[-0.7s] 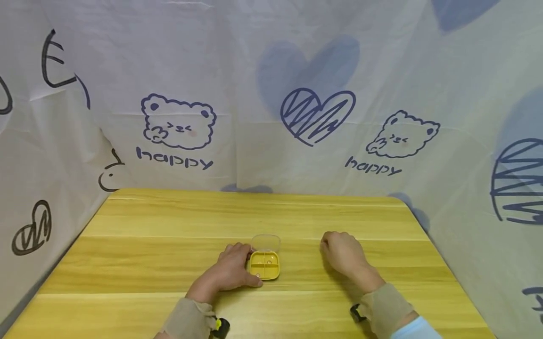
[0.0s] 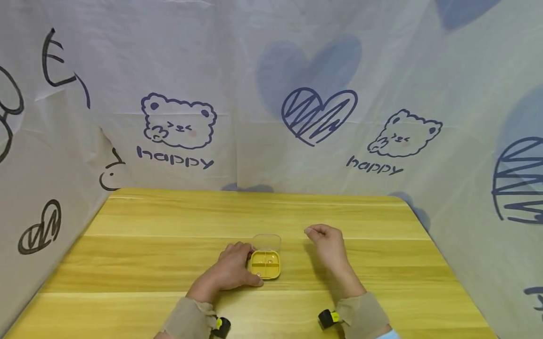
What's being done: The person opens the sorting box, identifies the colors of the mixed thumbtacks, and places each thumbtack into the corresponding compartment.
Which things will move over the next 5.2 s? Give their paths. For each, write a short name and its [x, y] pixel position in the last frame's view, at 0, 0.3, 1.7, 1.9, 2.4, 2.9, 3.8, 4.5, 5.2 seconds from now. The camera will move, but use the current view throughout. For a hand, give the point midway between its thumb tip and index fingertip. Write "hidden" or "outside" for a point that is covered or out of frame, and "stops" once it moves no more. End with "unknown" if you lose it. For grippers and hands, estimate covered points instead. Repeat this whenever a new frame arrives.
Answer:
green thumbtack: hidden hidden [297, 235] [297, 235] [297, 234] [284, 248] hidden [274, 273] [274, 273]
right hand: [303, 227] [298, 230] [297, 232] [297, 232] [296, 233] [282, 244] [274, 262] [279, 254] [284, 234]

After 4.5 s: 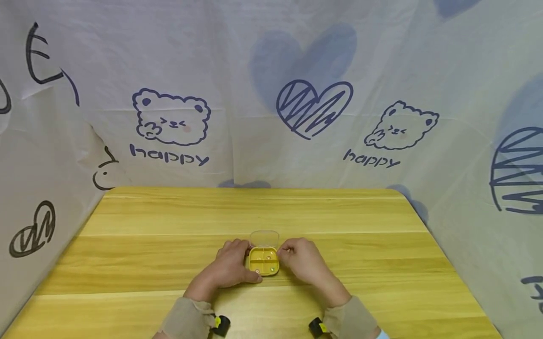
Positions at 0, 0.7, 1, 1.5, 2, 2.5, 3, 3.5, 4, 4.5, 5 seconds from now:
right hand: [277, 250] [281, 230] [278, 232] [271, 246] [269, 252] stops

